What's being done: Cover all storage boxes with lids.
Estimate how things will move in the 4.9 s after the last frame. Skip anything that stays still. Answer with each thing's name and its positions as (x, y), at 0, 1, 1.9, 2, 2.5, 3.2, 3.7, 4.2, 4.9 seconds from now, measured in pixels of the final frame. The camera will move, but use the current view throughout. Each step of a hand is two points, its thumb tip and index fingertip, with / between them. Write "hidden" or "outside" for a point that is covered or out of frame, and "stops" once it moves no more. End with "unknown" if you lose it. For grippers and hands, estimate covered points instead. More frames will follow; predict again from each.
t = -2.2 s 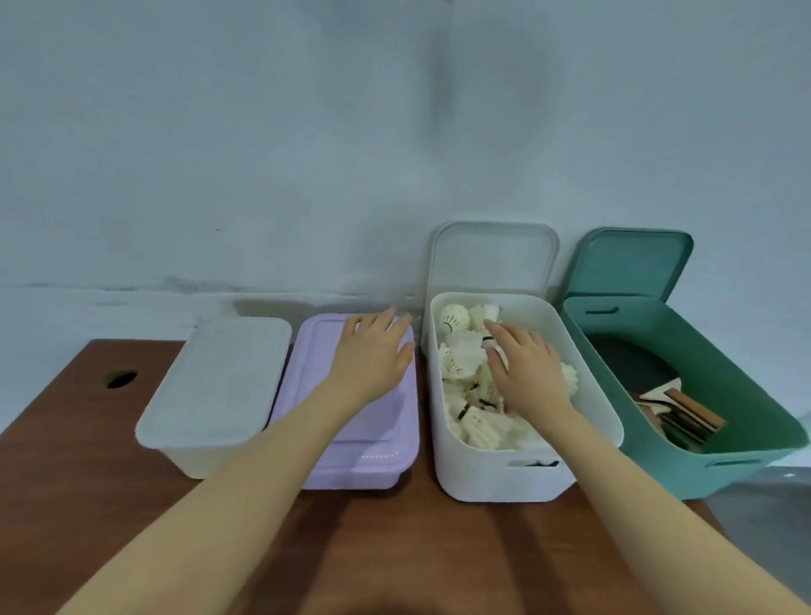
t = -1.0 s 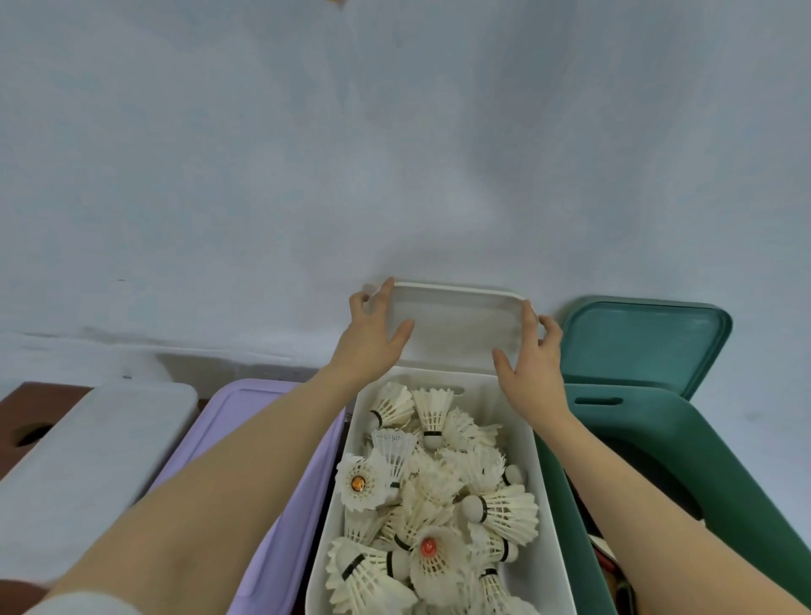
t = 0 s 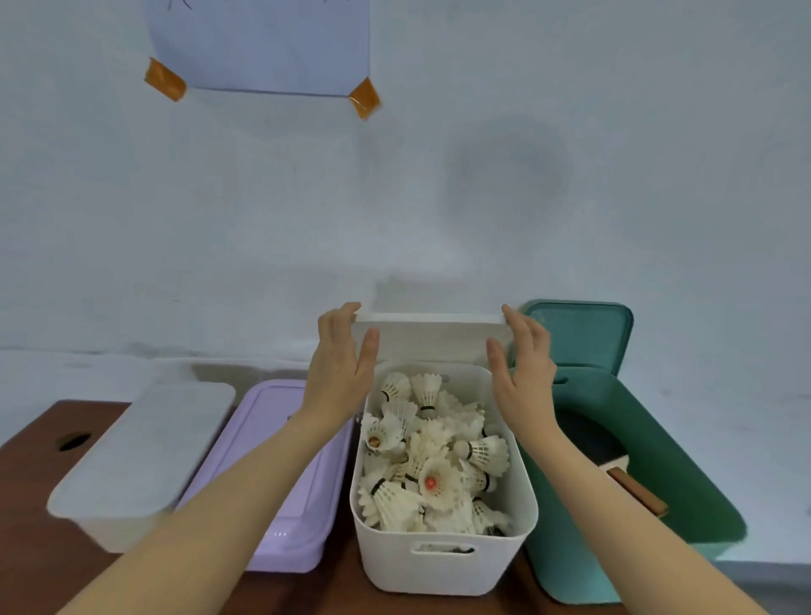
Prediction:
large white plastic lid: (432, 337) (432, 440) (438, 442) (437, 443) (436, 443) (437, 441) (438, 448) (435, 448) (416, 434)
left hand: (373, 329)/(358, 304) (388, 547)/(372, 484) (399, 530)/(377, 504) (399, 533)/(378, 507) (398, 534)/(379, 509) (404, 428)/(395, 399) (404, 406)/(389, 377) (402, 401)/(389, 376) (541, 343)/(527, 313)
right hand: (493, 337)/(502, 304) (502, 541)/(497, 511) (510, 540)/(511, 516) (510, 538)/(511, 517) (504, 548)/(507, 525) (462, 440)/(467, 411) (448, 409)/(456, 384) (450, 408)/(457, 385) (595, 352)/(608, 317)

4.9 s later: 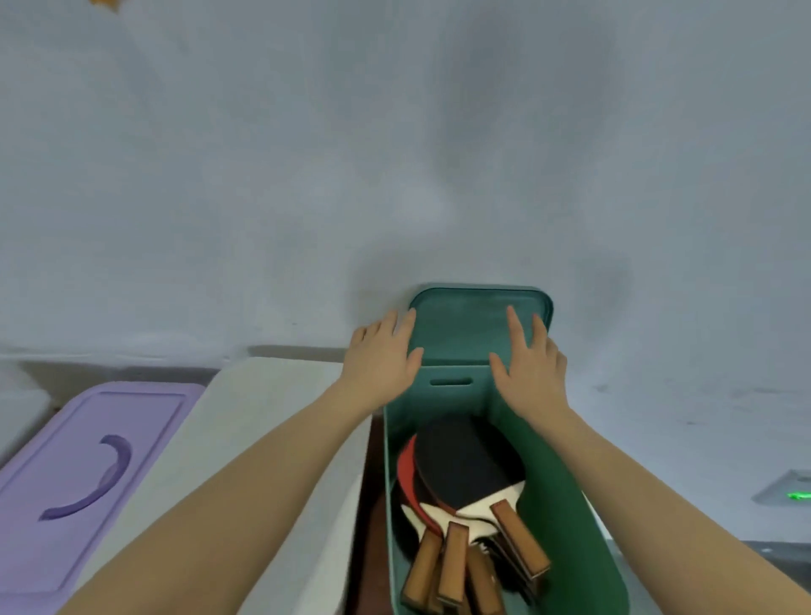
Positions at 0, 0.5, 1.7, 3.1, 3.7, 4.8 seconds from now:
green plastic lid: (473, 330) (481, 327) (473, 428) (488, 492) (478, 492) (471, 490)
left hand: (419, 343)/(409, 302) (448, 318)/(422, 279) (411, 484)/(395, 438) outside/(434, 600) outside/(414, 605) (413, 611)/(392, 568)
right hand: (494, 351)/(514, 307) (510, 334)/(549, 287) (562, 494)/(562, 440) outside/(584, 560) outside/(566, 579) (523, 589)/(529, 529)

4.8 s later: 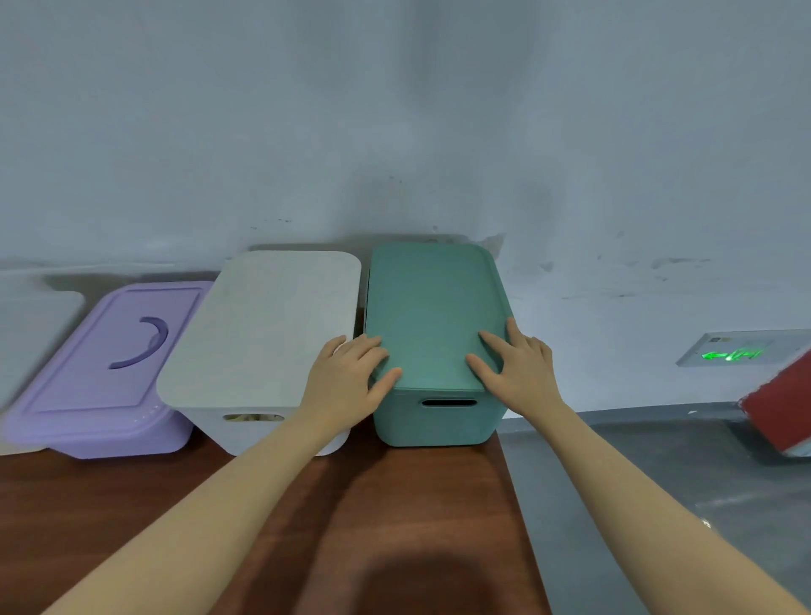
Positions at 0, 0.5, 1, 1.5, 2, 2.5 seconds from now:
left hand: (397, 371)/(382, 361) (408, 352)/(383, 318) (401, 350)/(382, 317) (404, 351)/(386, 316) (408, 293)/(385, 266) (405, 286)/(382, 264)
right hand: (471, 354)/(479, 337) (480, 339)/(487, 317) (478, 344)/(486, 340) (475, 336)/(487, 315) (461, 291)/(471, 270) (455, 278)/(463, 258)

